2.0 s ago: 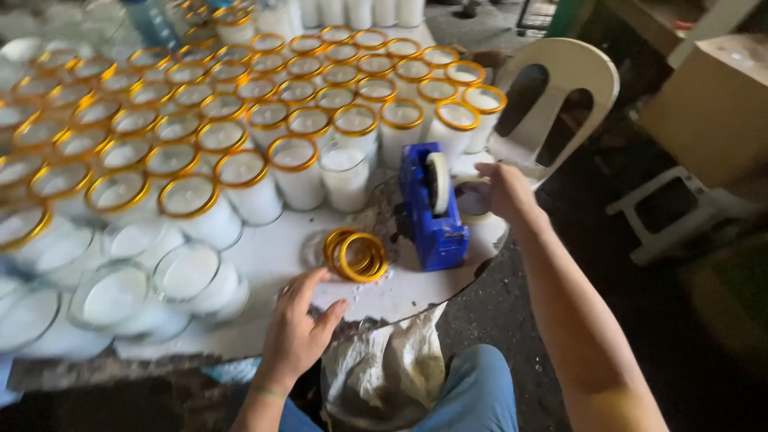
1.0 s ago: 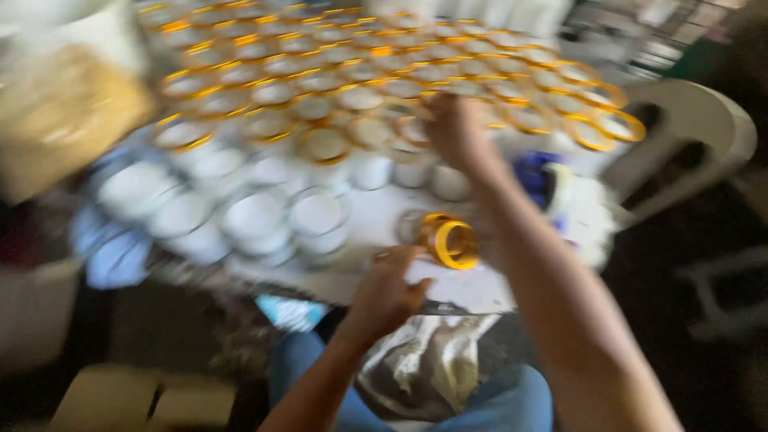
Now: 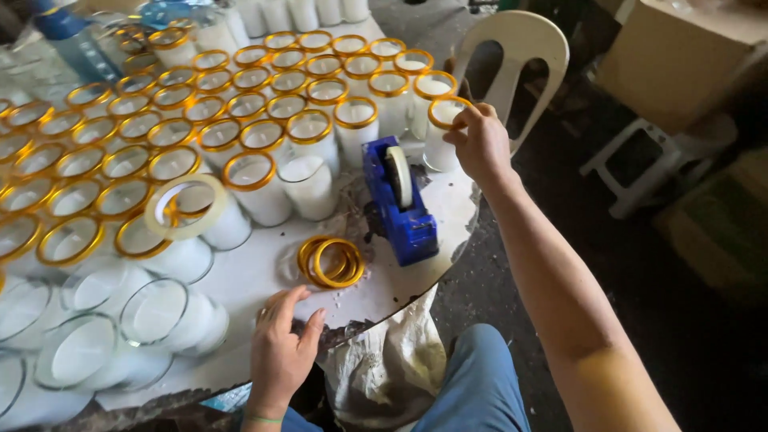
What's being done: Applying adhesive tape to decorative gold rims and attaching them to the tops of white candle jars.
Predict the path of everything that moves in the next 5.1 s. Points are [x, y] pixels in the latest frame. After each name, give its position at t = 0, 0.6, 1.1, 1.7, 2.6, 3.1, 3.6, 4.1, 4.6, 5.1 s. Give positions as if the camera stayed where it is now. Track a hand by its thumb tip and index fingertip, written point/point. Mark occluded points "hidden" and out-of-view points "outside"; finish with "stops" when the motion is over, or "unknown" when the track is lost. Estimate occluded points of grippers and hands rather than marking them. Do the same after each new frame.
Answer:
white candle jar: [174, 318] [174, 318] [174, 318] [174, 318] [174, 318] [174, 318] [174, 318] [271, 299] [249, 317] [249, 327]
gold rim ring: [336, 263] [336, 263] [336, 263] [336, 263] [336, 263] [336, 255] [364, 238] [329, 229] [330, 252] [267, 309]
left hand: [321, 312]/[306, 291] [319, 313]/[305, 293] [320, 310]/[301, 289] [317, 312]/[300, 292] [314, 318]/[296, 296] [259, 346]/[218, 334] [227, 323]/[135, 331] [301, 328]/[244, 283] [253, 351]/[219, 314] [265, 357]/[202, 331]
right hand: [446, 136]/[456, 126] [400, 158]/[395, 161] [424, 161]/[422, 152] [415, 137]/[408, 125] [349, 283]/[341, 286] [342, 278]/[336, 276] [352, 274]/[356, 276] [322, 270]/[321, 264] [319, 295]/[316, 279] [268, 347]/[259, 348]

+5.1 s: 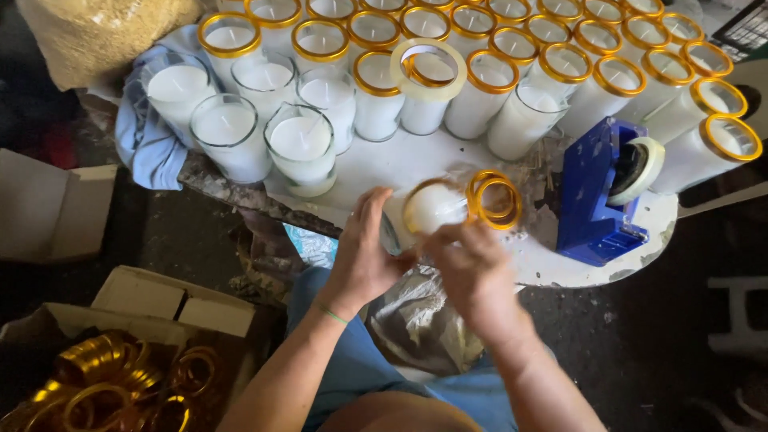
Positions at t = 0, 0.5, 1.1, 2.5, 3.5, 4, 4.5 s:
white candle jar: [422, 212] [423, 207] [422, 208] [434, 223] [421, 228] [414, 245] [398, 239]
gold rim ring: [434, 208] [512, 176] [516, 175] [442, 220] [501, 186] [435, 230] [483, 184]
left hand: [421, 246]/[391, 189] [420, 244]/[390, 188] [418, 244]/[386, 189] [420, 261]/[402, 209] [417, 267]/[389, 208] [419, 285]/[379, 224] [404, 278]/[359, 240]
right hand: [431, 240]/[426, 236] [511, 198]/[498, 200] [520, 211]/[509, 220] [451, 255]/[438, 260] [510, 215]/[500, 198] [436, 263]/[418, 262] [466, 226]/[453, 226]

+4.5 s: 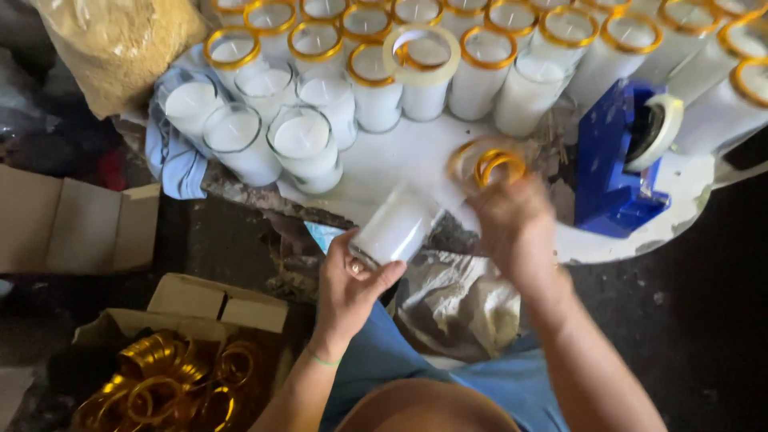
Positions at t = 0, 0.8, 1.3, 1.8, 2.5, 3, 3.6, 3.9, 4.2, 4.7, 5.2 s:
white candle jar: [396, 227] [402, 231] [406, 243] [414, 246] [405, 250] [464, 191] [464, 187] [471, 185] [475, 184] stops
gold rim ring: [480, 166] [443, 182] [433, 219] [508, 170] [515, 169] [503, 155] [474, 177] [479, 175] stops
left hand: [404, 264]/[363, 232] [419, 279]/[368, 230] [396, 263]/[385, 243] [377, 244]/[408, 255] [391, 267]/[418, 237] [481, 236]/[450, 159] [482, 217]/[462, 146] [482, 213]/[463, 148] [484, 211]/[476, 143] [487, 224]/[471, 134] [643, 320]/[625, 308]
right hand: [462, 209]/[452, 210] [460, 230]/[453, 240] [443, 254]/[428, 259] [492, 199]/[483, 199] [496, 194]/[497, 186] [508, 180]/[508, 178] [476, 200]/[475, 196] [483, 198]/[498, 164] [498, 197]/[522, 159] [510, 208]/[538, 159] [656, 179]/[700, 146]

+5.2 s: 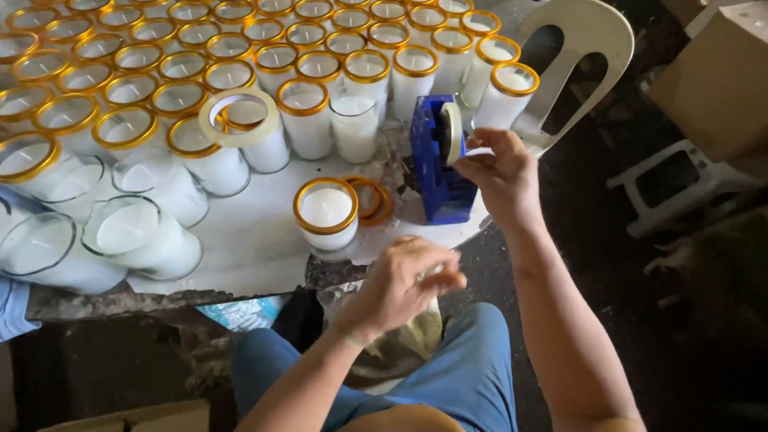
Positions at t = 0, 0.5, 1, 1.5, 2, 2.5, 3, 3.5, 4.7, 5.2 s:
white candle jar: [328, 218] [328, 218] [328, 218] [328, 218] [328, 218] [328, 218] [327, 218] [309, 230] [299, 229] [307, 245]
gold rim ring: [325, 205] [325, 205] [325, 205] [325, 205] [325, 205] [325, 205] [326, 209] [305, 221] [299, 225] [304, 236]
left hand: [467, 284]/[460, 278] [453, 245]/[471, 233] [455, 257]/[457, 227] [409, 250]/[409, 254] [258, 239]/[266, 237] [281, 227]/[267, 191] [354, 241]/[299, 178] [344, 264]/[274, 187] [328, 248]/[315, 196] [321, 301]/[305, 165]
right hand: [459, 167]/[476, 134] [503, 306]/[499, 285] [466, 199]/[455, 181] [418, 260]/[403, 220] [428, 275]/[422, 239] [423, 260]/[420, 232] [398, 197]/[402, 171] [349, 242]/[338, 211] [367, 239]/[366, 244] [333, 245]/[313, 183]

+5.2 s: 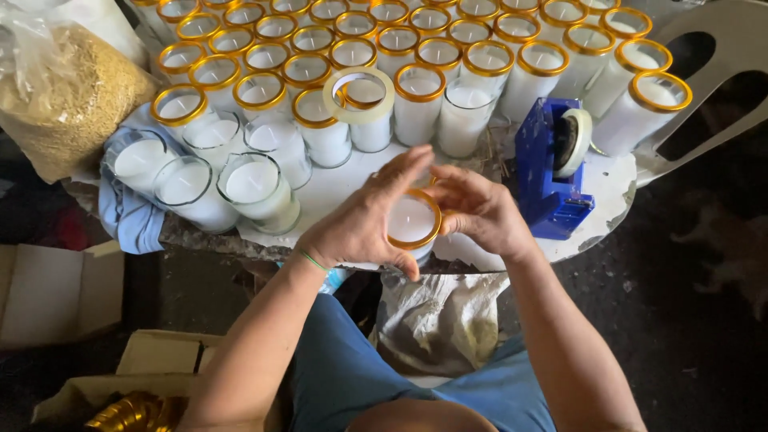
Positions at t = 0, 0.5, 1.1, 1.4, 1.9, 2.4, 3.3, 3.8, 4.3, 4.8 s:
blue tape dispenser: [553, 167] [553, 167] [553, 167] [553, 167] [553, 167] [553, 167] [541, 168] [534, 165] stops
white candle jar: [410, 229] [415, 216] [416, 211] [413, 215] [510, 274] [654, 171] [581, 101] stops
gold rim ring: [410, 220] [417, 207] [418, 203] [416, 203] [528, 269] [678, 148] [590, 85] stops
white candle jar: [259, 192] [259, 192] [259, 192] [259, 192] [259, 192] [259, 192] [259, 192] [259, 192] [335, 192] [370, 203]
left hand: [421, 287]/[431, 150] [440, 246]/[405, 176] [438, 238]/[402, 170] [429, 251]/[396, 194] [465, 309]/[455, 229] [425, 244]/[416, 211] [426, 244]/[418, 213] [283, 239]/[226, 230] [336, 224]/[281, 188] [375, 235]/[344, 183]
right hand: [436, 235]/[428, 170] [431, 225]/[435, 180] [419, 234]/[438, 174] [453, 240]/[475, 193] [490, 312]/[536, 244] [634, 179]/[683, 143] [574, 134]/[582, 148] [618, 218]/[625, 199] [457, 221]/[456, 216] [351, 177]/[354, 160]

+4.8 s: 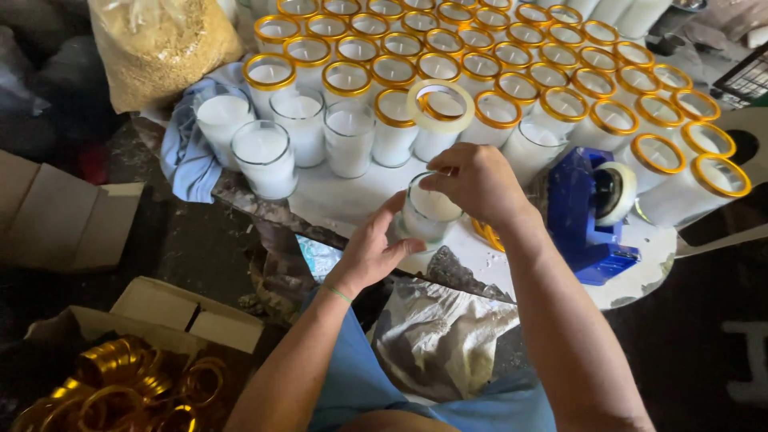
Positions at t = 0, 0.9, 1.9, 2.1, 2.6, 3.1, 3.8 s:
gold rim ring: [494, 235] [494, 235] hidden hidden [507, 228] [507, 224] [521, 214]
right hand: [427, 181]/[433, 166] [428, 184]/[428, 180] [435, 187]/[426, 176] [426, 196]/[423, 180] [508, 220]/[507, 204] [491, 247]/[497, 233] [527, 234]/[509, 226]

